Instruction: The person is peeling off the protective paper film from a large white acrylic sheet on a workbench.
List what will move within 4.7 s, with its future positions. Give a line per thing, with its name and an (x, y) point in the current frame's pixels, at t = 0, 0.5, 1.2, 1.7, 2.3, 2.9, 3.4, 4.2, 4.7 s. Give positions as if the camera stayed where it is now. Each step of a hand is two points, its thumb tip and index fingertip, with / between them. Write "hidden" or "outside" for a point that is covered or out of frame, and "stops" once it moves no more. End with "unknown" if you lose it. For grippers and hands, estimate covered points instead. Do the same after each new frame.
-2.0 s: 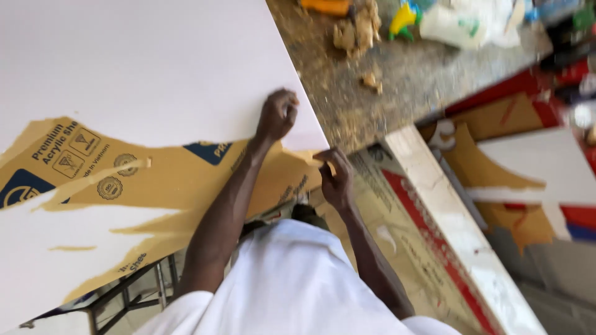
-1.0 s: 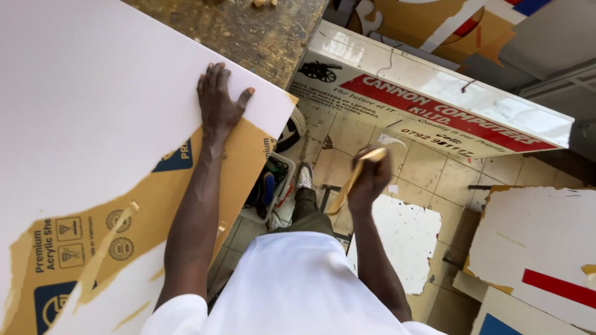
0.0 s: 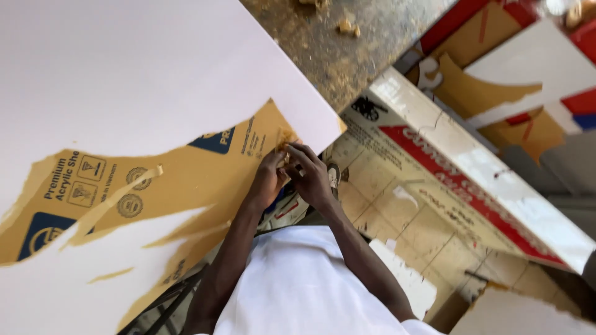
brown protective paper strip: (287, 156) outside hidden hidden hidden hidden hidden hidden hidden
left hand: (287, 145)/(291, 137) (335, 74)/(317, 61) (316, 81)/(308, 75) (314, 89)/(309, 81) stops
right hand: (286, 164)/(285, 143) outside (339, 104)/(338, 106) (350, 115)/(342, 113) (356, 120)/(341, 108) (358, 131)/(345, 120) (359, 127)/(350, 117) (353, 126)/(349, 129) (350, 127)/(345, 126)

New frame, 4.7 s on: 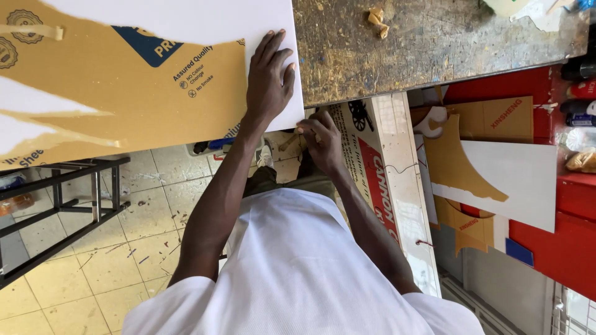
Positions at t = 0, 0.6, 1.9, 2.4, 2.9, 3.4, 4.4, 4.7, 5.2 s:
left hand: (291, 64)/(293, 53) (292, 61)/(294, 53) (227, 122)/(222, 115) (232, 124)/(228, 116) (231, 123)/(229, 116) (228, 125)/(227, 117) (242, 138)/(235, 124) (240, 126)/(242, 124) (222, 120)/(229, 120)
right hand: (304, 128)/(299, 123) (344, 88)/(343, 84) (239, 133)/(242, 132) (252, 133)/(252, 132) (253, 132)/(255, 129) (252, 137)/(254, 132) (246, 134)/(249, 131) (245, 124)/(244, 125) (261, 76)/(250, 71)

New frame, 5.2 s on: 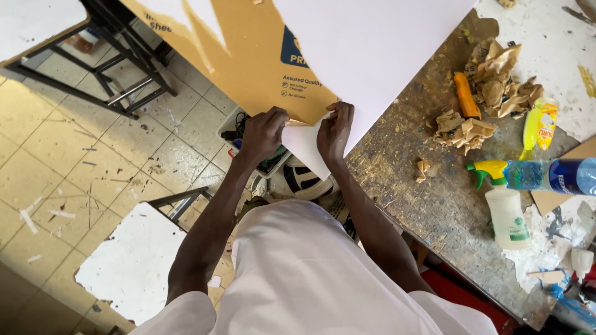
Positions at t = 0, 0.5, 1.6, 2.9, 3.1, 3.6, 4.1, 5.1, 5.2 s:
wide brown protective paper piece: (263, 86) (283, 92) (222, 50) (227, 47) (209, 27) outside (234, 26) (181, 31) (178, 29)
left hand: (284, 119)/(288, 123) (278, 85)/(281, 87) (186, 33)/(183, 41) (233, 34)/(218, 40) (207, 12)/(197, 23) outside (152, 4)/outside (155, 6)/(158, 12) outside/(147, 1)
right hand: (331, 123)/(329, 113) (328, 122)/(328, 111) (319, 113)/(315, 105) (274, 49)/(274, 44) (274, 47)/(275, 42) (252, 30)/(251, 26) outside (166, 30)/(160, 14) (166, 27)/(167, 20)

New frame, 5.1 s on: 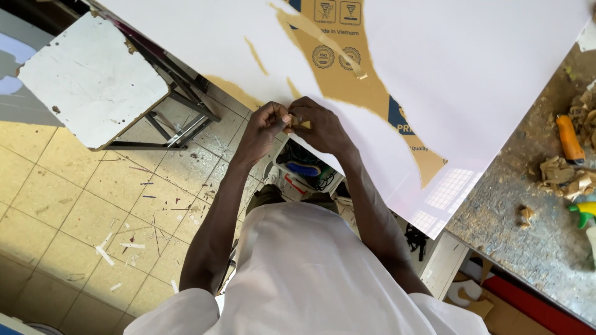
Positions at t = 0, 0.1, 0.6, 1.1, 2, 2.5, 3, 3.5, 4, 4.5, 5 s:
wide brown protective paper piece: (302, 123) (294, 118) (290, 86) (314, 57) (348, 118) (509, 155) (594, 181) stops
left hand: (290, 114)/(292, 118) (282, 112)/(285, 113) (261, 109)/(258, 97) (225, 88)/(224, 78) (346, 89)/(342, 89) (436, 144)/(438, 142) (424, 157)/(430, 145) (421, 160)/(428, 149) (442, 156)/(441, 161) (448, 162)/(443, 160) (424, 152)/(435, 158)
right hand: (292, 128)/(286, 114) (289, 122)/(289, 116) (276, 94)/(281, 93) (302, 43)/(304, 33) (343, 126)/(351, 121) (526, 165)/(550, 168) (450, 166)/(462, 148) (442, 177)/(452, 159) (456, 180)/(464, 171) (435, 166)/(442, 165) (436, 165)/(436, 169)

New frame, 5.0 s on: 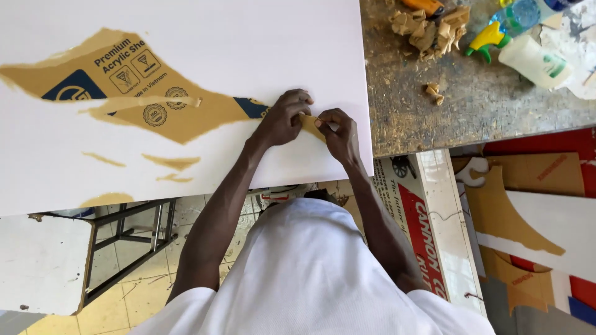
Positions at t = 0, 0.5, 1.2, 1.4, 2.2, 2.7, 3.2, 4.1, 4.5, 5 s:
small triangular brown paper scrap: (313, 126) (329, 77) (319, 109) (325, 117) (323, 112) (317, 112) (269, 105) (244, 96) (209, 101) (211, 102)
left hand: (299, 118)/(310, 116) (257, 104)/(260, 78) (272, 112)/(279, 114) (267, 112)/(280, 112) (267, 110)/(276, 114) (272, 106)/(269, 110) (247, 104)/(247, 106) (225, 106)/(217, 105) (169, 86)/(176, 87) (131, 91)/(134, 85)
right hand: (315, 121)/(317, 124) (343, 75)/(344, 76) (327, 106)/(316, 97) (316, 101)/(323, 116) (310, 108)/(313, 103) (307, 107)/(305, 101) (261, 107)/(263, 107) (219, 94)/(231, 105) (195, 103)/(201, 91) (194, 97)/(194, 91)

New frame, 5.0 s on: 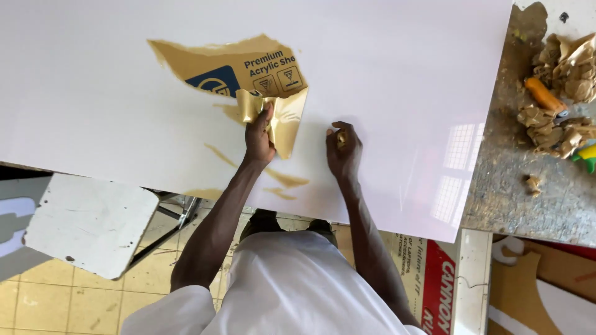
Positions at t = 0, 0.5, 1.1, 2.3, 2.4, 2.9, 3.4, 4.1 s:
small triangular brown paper scrap: (342, 139) (316, 118) (323, 125) hidden hidden hidden (262, 160) (287, 166)
large printed brown protective paper piece: (272, 112) (255, 107) (249, 112) (218, 96) (211, 94) (130, 107) (227, 181) (270, 184)
left hand: (271, 106)/(269, 98) (229, 81)/(230, 76) (306, 123)/(287, 119) (198, 78)/(206, 84) (185, 78)/(194, 79) (76, 125)/(85, 125) (203, 183)/(203, 175) (244, 178)/(269, 157)
right hand: (330, 131)/(332, 126) (308, 113)/(310, 106) (321, 112)/(317, 108) (288, 113)/(290, 103) (289, 113)/(291, 103) (289, 116)/(292, 106) (263, 145)/(252, 123) (292, 149)/(286, 150)

